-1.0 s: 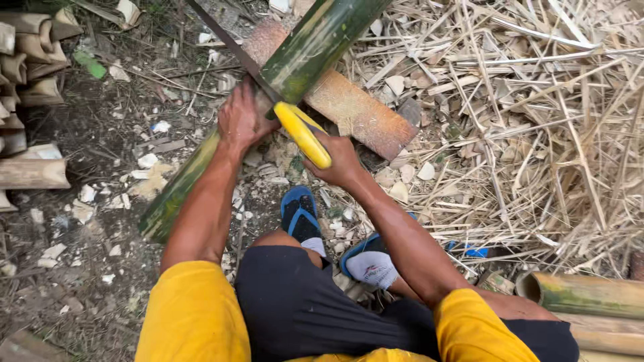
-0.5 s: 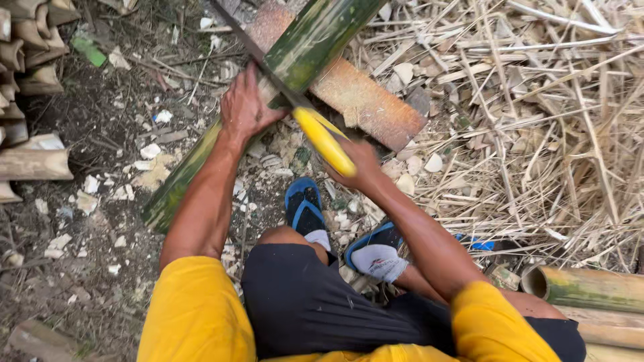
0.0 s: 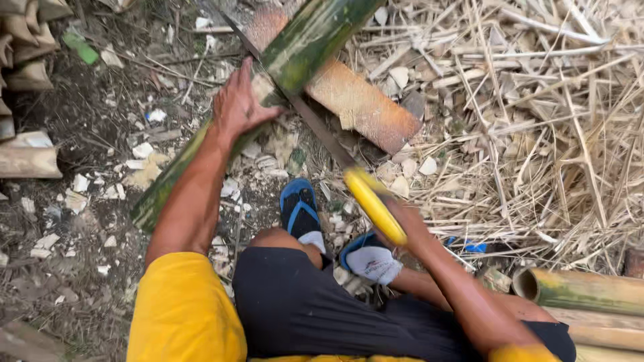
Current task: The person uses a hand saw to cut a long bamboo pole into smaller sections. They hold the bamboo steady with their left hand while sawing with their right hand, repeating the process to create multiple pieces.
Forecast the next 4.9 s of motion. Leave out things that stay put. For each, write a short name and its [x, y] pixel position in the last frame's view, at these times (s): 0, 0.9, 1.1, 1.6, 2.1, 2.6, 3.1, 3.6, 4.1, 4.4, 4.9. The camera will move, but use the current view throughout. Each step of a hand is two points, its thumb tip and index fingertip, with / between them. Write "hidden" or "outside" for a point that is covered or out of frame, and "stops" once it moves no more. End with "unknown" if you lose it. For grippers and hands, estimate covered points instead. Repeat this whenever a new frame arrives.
hand saw with yellow handle: [324, 139] [274, 87] [297, 102] [376, 206] [322, 127] [300, 93] [287, 93] [328, 128] [374, 209] [308, 104] [359, 181]
green bamboo pole: [270, 78] [280, 89] [295, 102] [276, 101] [280, 90] [281, 87] [275, 95] [278, 92] [270, 94] [273, 88] [280, 91]
left hand: [278, 114]/[243, 57] [285, 126]/[255, 72] [301, 133]/[272, 82] [300, 126]/[262, 67] [294, 126]/[259, 65] [298, 121]/[259, 63] [295, 119]/[262, 63] [294, 121]/[263, 61] [285, 117]/[261, 59] [288, 117]/[261, 63] [301, 125]/[267, 62]
right hand: [367, 216]/[368, 196] [315, 160]/[322, 143] [331, 172]/[337, 159] [421, 301]/[421, 284] [363, 221]/[365, 194] [341, 186]/[346, 171] [331, 175]/[339, 159] [374, 207]/[370, 198] [405, 280]/[405, 264] [344, 183]/[349, 175] [397, 266]/[400, 253]

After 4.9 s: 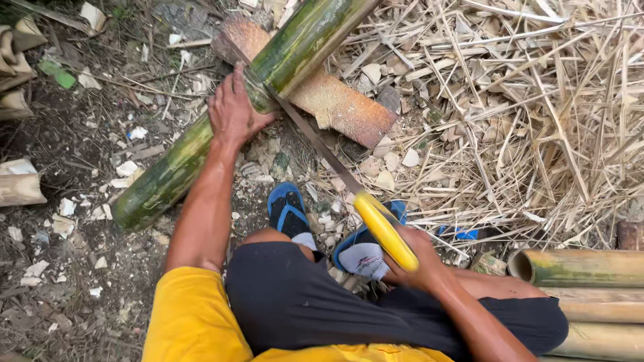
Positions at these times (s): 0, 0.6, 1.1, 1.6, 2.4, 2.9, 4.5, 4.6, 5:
hand saw with yellow handle: [337, 169] [285, 104] [271, 88] [298, 113] [265, 81] [288, 92] [569, 92] stops
green bamboo pole: [252, 88] [255, 84] [261, 89] [267, 91] [261, 89] [259, 86] [593, 189] [617, 207] outside
left hand: [277, 121]/[234, 61] [279, 116]/[231, 62] [275, 116]/[235, 67] [275, 124]/[239, 71] [265, 116]/[229, 63] [270, 110]/[232, 62] unknown
right hand: [383, 249]/[384, 235] [333, 192]/[335, 172] [311, 165]/[319, 150] [341, 194]/[344, 179] [305, 155]/[312, 142] [328, 177]/[332, 158] [446, 191]/[477, 171] [515, 205]/[519, 190] [634, 296]/outside

